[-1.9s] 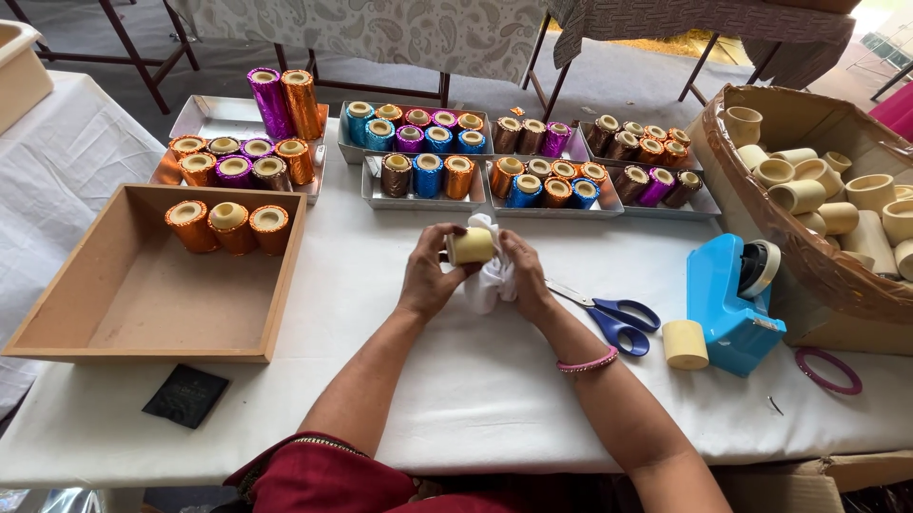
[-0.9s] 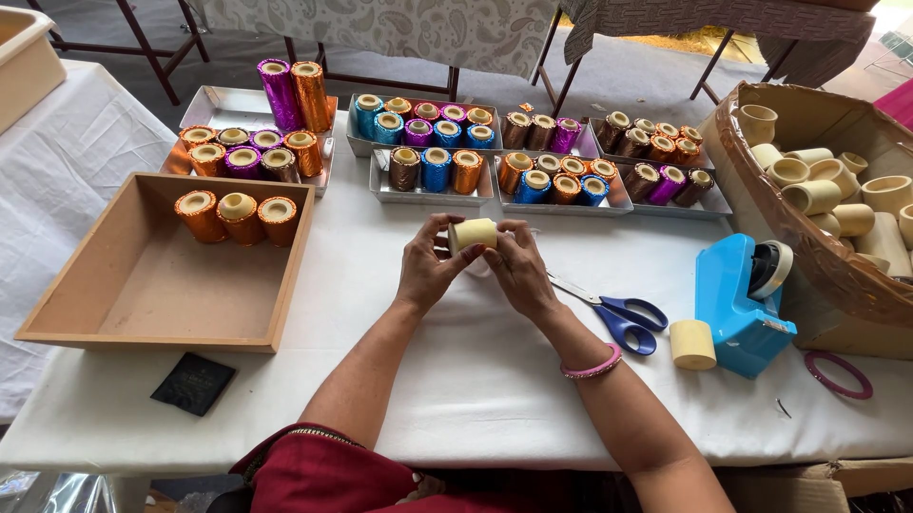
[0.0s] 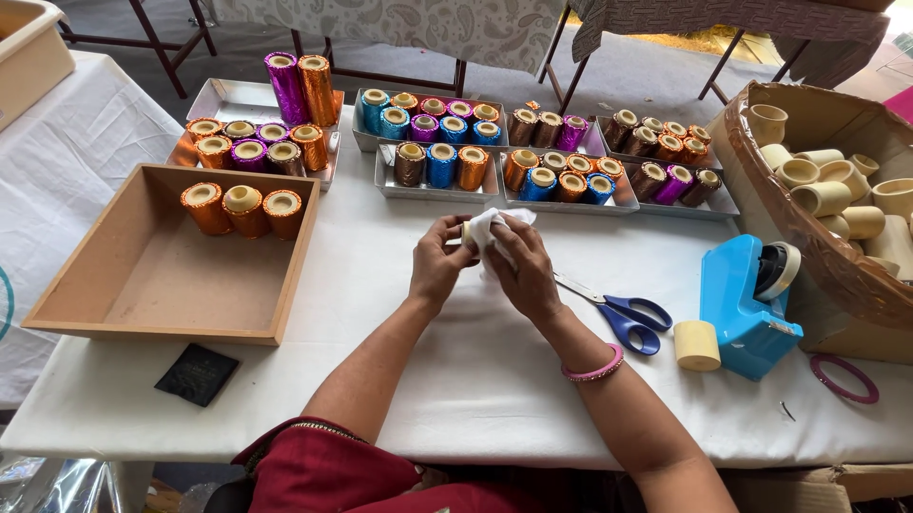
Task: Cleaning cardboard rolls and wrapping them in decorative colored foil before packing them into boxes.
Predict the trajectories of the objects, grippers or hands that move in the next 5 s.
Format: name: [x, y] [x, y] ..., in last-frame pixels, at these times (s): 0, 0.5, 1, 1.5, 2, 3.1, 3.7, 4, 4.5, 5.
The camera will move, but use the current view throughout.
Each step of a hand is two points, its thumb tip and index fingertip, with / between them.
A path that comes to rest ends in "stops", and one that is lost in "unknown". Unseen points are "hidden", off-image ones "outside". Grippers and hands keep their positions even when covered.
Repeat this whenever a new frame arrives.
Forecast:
cream cardboard roll: [469, 235] [479, 239] [465, 248] [492, 248] [478, 248] [458, 243] [463, 235] [473, 236] [464, 225] [468, 254]
white cloth: [496, 232] [499, 248] [492, 240] [498, 272] [497, 270] [480, 263] [486, 248] [486, 265] [481, 254] [490, 260]
left hand: [483, 244]/[473, 222] [485, 240]/[483, 225] [449, 215]/[465, 247] [499, 270]/[482, 230] [487, 268]/[480, 226] [457, 219]/[460, 232] [490, 252]/[455, 198] [489, 250]/[471, 213] [465, 231]/[464, 215] [481, 272]/[468, 235]
right hand: [489, 251]/[492, 225] [503, 242]/[504, 226] [484, 256]/[488, 228] [507, 240]/[506, 230] [495, 246]/[499, 248] [470, 265]/[474, 244] [470, 266]/[484, 219] [501, 240]/[479, 236] [472, 263]/[490, 224] [484, 252]/[485, 243]

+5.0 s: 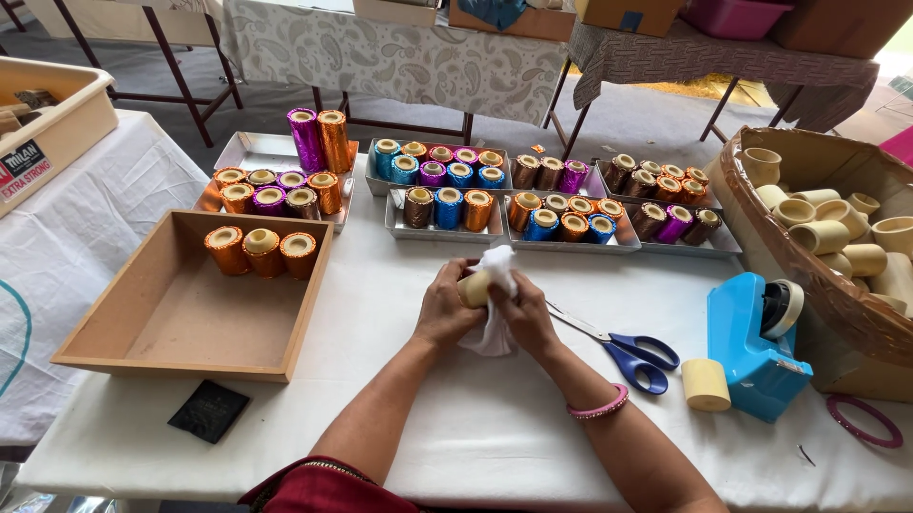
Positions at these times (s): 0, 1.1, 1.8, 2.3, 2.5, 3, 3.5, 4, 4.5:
white cloth: [496, 295] [489, 290] [497, 303] [490, 298] [496, 310] [490, 313] [493, 307] [495, 294] [496, 288]
right hand: [491, 287]/[492, 278] [478, 306]/[479, 292] [492, 295]/[494, 283] [481, 310]/[480, 291] [500, 288]/[504, 274] [496, 295]/[494, 275] [490, 291]/[490, 274] [484, 300]/[481, 285] [481, 299]/[479, 287]

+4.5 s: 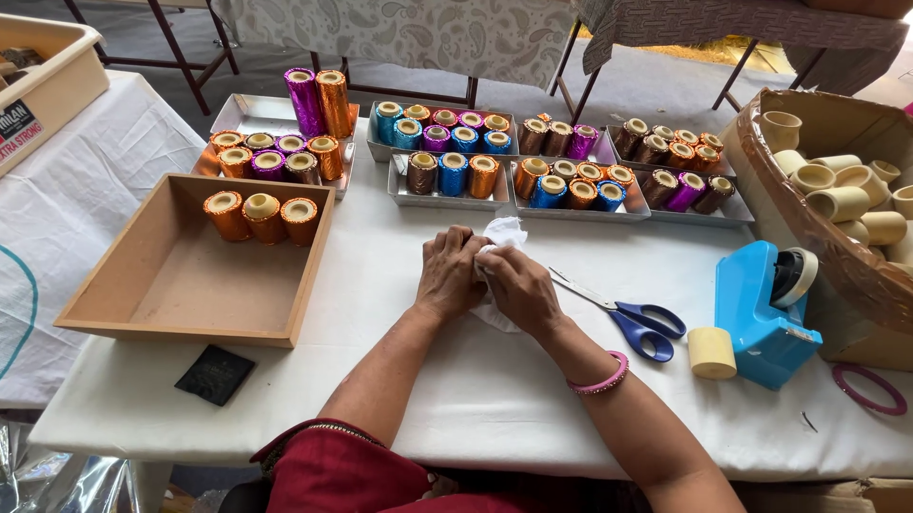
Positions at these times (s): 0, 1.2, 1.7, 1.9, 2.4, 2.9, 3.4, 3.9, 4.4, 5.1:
cream cardboard roll: [478, 264] [476, 250] [469, 234] [470, 250] [471, 266] [502, 261] [476, 253] [466, 259] [502, 252] [467, 255]
white cloth: [498, 259] [490, 286] [488, 271] [493, 269] [495, 267] [497, 286] [493, 280] [498, 259] [499, 285] [507, 255]
left hand: [484, 285]/[487, 242] [481, 240]/[481, 237] [480, 238]/[460, 218] [459, 227]/[464, 236] [466, 235]/[473, 250] [505, 273]/[493, 240] [469, 238]/[463, 231] [446, 227]/[458, 245] [498, 258]/[482, 234] [446, 221]/[461, 243]
right hand: [482, 271]/[480, 258] [502, 254]/[503, 236] [484, 266]/[492, 232] [492, 271]/[488, 248] [497, 269]/[485, 249] [498, 266]/[487, 256] [490, 280]/[484, 245] [491, 285]/[472, 258] [500, 261]/[514, 243] [492, 266]/[482, 252]

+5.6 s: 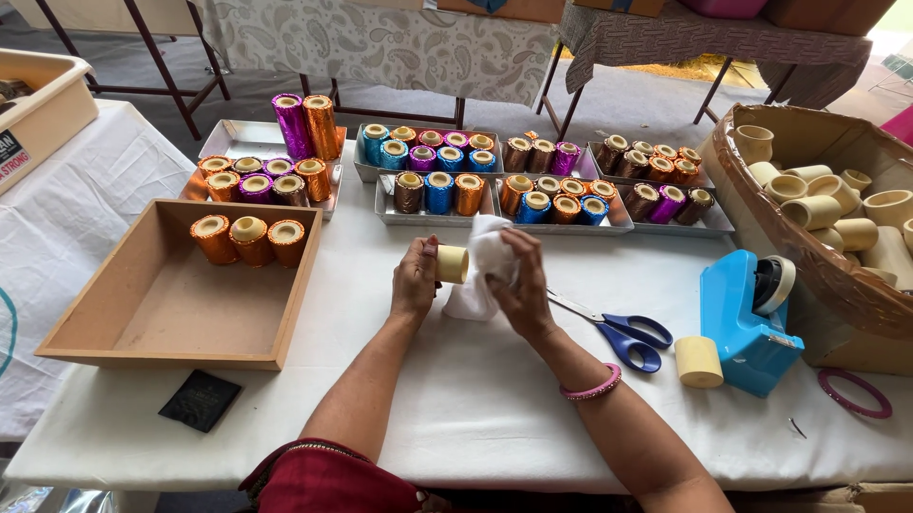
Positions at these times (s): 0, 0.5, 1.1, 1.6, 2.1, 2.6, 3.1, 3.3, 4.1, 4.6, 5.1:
cream cardboard roll: [451, 264] [481, 270] [477, 262] [462, 265] [454, 246] [472, 259] [461, 265] [467, 271] [452, 263] [486, 265] [463, 259]
white cloth: [484, 265] [481, 300] [481, 296] [474, 297] [485, 264] [477, 290] [498, 257] [496, 260] [481, 264] [500, 282] [481, 283]
left hand: [432, 239]/[440, 254] [475, 260]/[472, 247] [491, 284]/[472, 249] [458, 253]/[455, 254] [457, 250]/[454, 229] [474, 264]/[464, 267] [484, 278]/[464, 248] [490, 284]/[468, 254] [451, 258]/[452, 245] [495, 284]/[485, 247] [462, 244]/[461, 234]
right hand: [489, 274]/[502, 234] [494, 271]/[489, 250] [500, 259]/[494, 252] [477, 276]/[479, 262] [461, 299]/[462, 252] [480, 270]/[489, 234] [488, 279]/[486, 258] [479, 276]/[479, 239] [471, 283]/[463, 255] [500, 256]/[499, 248] [478, 287]/[477, 270]

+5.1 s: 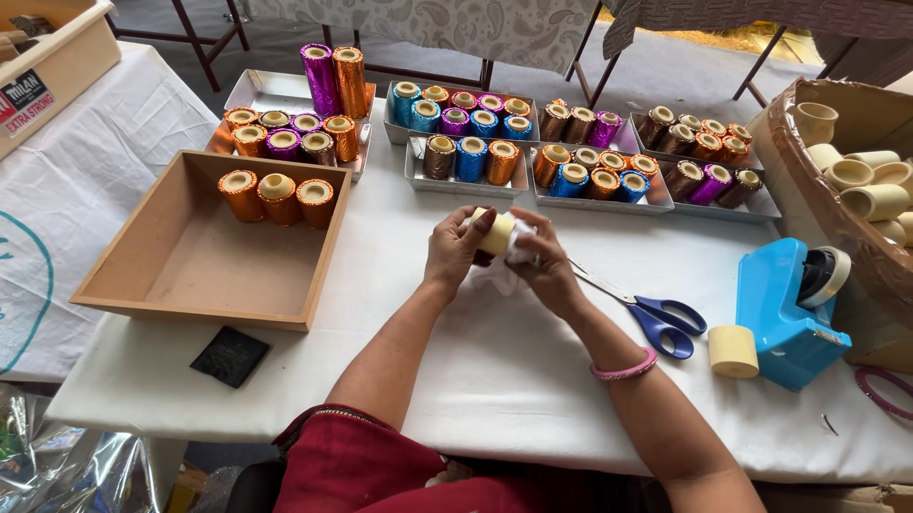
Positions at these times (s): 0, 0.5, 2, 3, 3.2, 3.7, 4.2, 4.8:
cream cardboard roll: [492, 232] hidden [485, 241] [494, 254] [486, 263] [501, 254] [500, 254] [492, 244]
white cloth: [509, 258] [511, 235] [520, 246] [517, 250] [526, 247] [508, 277] [517, 274] [505, 277]
left hand: [493, 216]/[491, 206] [479, 213]/[485, 237] [474, 208]/[478, 230] [491, 218]/[491, 227] [487, 223]/[502, 241] [501, 228]/[492, 227] [496, 226]/[495, 238] [487, 215]/[483, 218]
right hand: [505, 262]/[506, 245] [497, 270]/[490, 234] [513, 254]/[510, 238] [514, 258]/[506, 232] [496, 273]/[482, 259] [523, 257]/[514, 233] [523, 255]/[514, 231] [505, 266]/[501, 257]

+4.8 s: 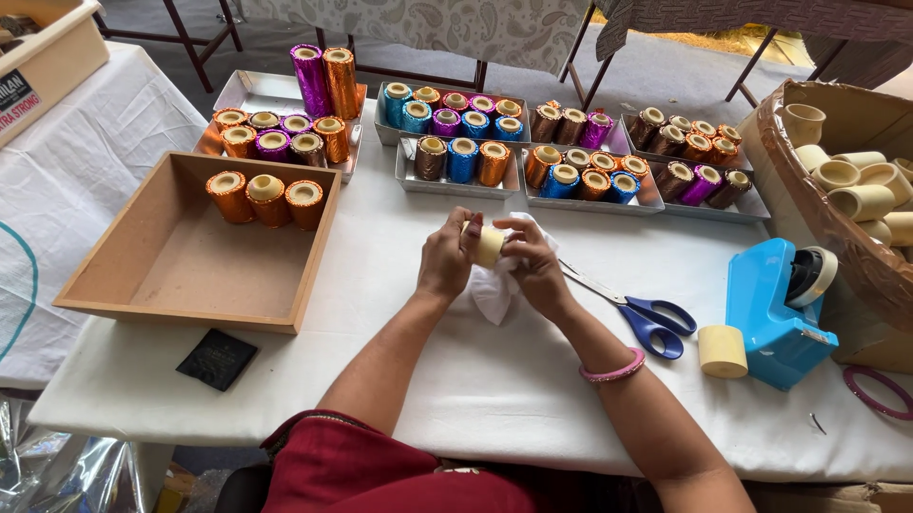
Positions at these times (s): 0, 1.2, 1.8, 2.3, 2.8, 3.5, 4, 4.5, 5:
cream cardboard roll: [485, 245] [486, 233] [477, 225] [499, 230] [500, 242] [501, 259] [492, 255] [464, 237] [476, 242]
white cloth: [498, 278] [519, 240] [506, 238] [513, 249] [508, 239] [536, 238] [523, 230] [504, 243] [501, 239]
left hand: [479, 216]/[476, 219] [507, 249]/[478, 220] [488, 224]/[476, 235] [490, 222]/[477, 242] [499, 258]/[490, 231] [499, 266]/[501, 233] [503, 274]/[486, 233] [473, 256]/[453, 217] [507, 268]/[474, 226]
right hand: [498, 267]/[494, 259] [509, 251]/[523, 213] [491, 262]/[498, 220] [519, 234]/[513, 216] [506, 265]/[491, 257] [528, 254]/[532, 244] [489, 260]/[498, 250] [501, 267]/[502, 243] [502, 268]/[483, 228]

